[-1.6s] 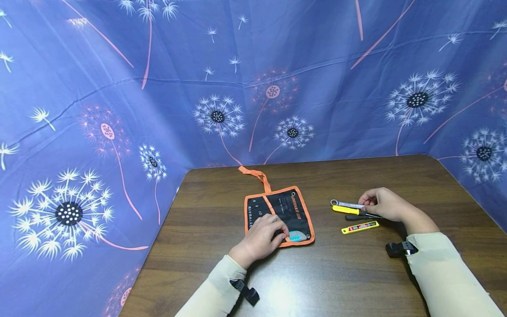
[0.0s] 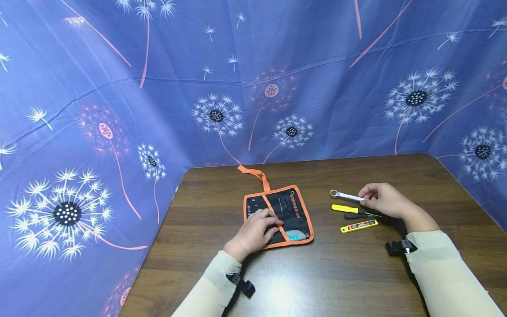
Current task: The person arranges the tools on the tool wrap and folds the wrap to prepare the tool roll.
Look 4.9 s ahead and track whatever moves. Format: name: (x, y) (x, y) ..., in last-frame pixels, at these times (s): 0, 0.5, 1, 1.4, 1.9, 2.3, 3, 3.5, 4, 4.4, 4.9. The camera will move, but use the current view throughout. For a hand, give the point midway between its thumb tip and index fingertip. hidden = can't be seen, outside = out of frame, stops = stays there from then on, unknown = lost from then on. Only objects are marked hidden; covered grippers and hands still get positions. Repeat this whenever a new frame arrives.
silver combination wrench: (349, 197) (349, 198) (349, 196) (350, 195) (347, 192) (339, 193) (323, 199) (314, 205) (308, 211) (305, 214) (302, 220)
right hand: (368, 202) (367, 204) (367, 202) (367, 201) (364, 198) (357, 198) (341, 203) (332, 208) (325, 214) (322, 217) (320, 222)

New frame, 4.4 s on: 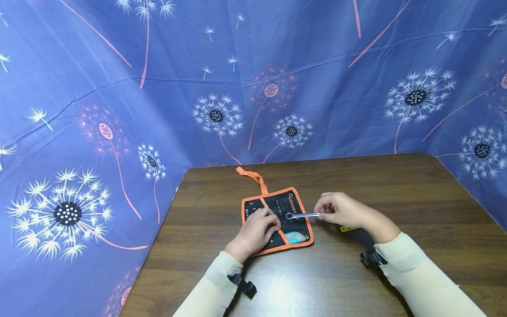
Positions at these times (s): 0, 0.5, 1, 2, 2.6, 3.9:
silver combination wrench: (306, 215) (303, 220) (302, 223) (299, 226) (294, 229) (294, 228)
right hand: (323, 218) (321, 223) (320, 225) (314, 227) (304, 231) (307, 228)

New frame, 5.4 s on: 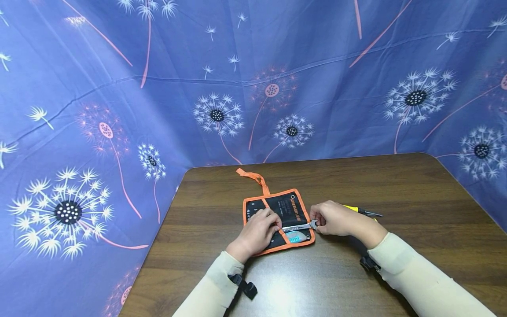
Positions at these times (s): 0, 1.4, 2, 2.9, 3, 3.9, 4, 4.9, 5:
right hand: (322, 227) (304, 230) (303, 231) (306, 230) (308, 229) (325, 216) (329, 213) (349, 206) (351, 206)

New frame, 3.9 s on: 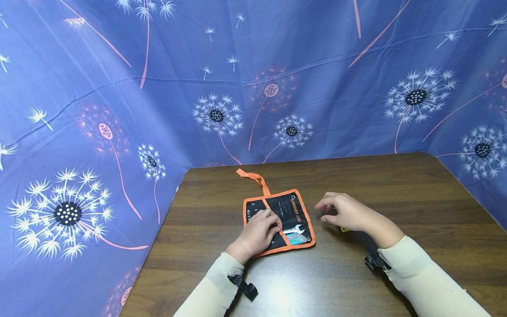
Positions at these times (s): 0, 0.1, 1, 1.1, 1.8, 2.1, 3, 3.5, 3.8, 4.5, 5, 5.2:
yellow-handled screwdriver: (347, 209) (347, 209) (347, 209) (347, 209) (349, 207) (351, 208) (350, 208) (351, 208) (350, 208) (350, 206) (342, 204) (334, 205)
right hand: (324, 216) (328, 213) (349, 206) (351, 206) (358, 209) (359, 210) (360, 210) (360, 212) (361, 212) (361, 210) (354, 207) (347, 208)

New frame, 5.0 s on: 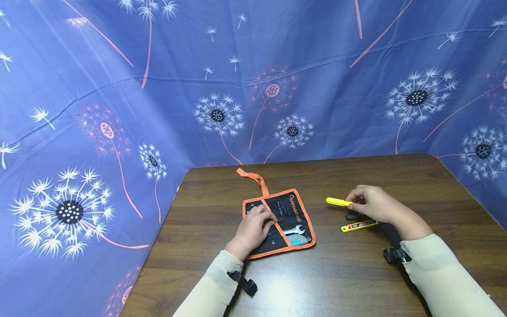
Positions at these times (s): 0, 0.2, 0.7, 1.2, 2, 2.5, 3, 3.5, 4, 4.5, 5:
yellow-handled screwdriver: (344, 203) (337, 204) (323, 206) (312, 210) (302, 212) (297, 215) (295, 217) (292, 218) (289, 219) stops
right hand: (355, 207) (348, 208) (333, 210) (322, 214) (312, 216) (307, 217) (303, 219) (300, 220) (297, 220) stops

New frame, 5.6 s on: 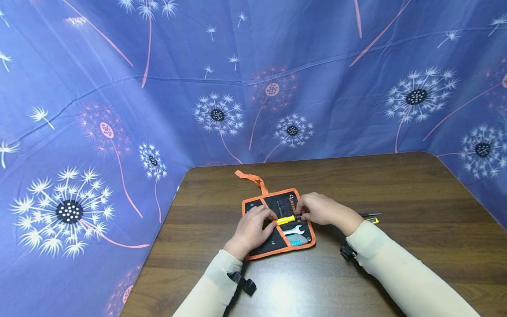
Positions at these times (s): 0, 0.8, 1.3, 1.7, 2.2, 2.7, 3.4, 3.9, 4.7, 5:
yellow-handled screwdriver: (291, 218) (290, 218) (285, 220) (282, 221) stops
right hand: (305, 219) (314, 215) (308, 218) (303, 221) (297, 222) (295, 223) (289, 224) (288, 225) (299, 219) (308, 216)

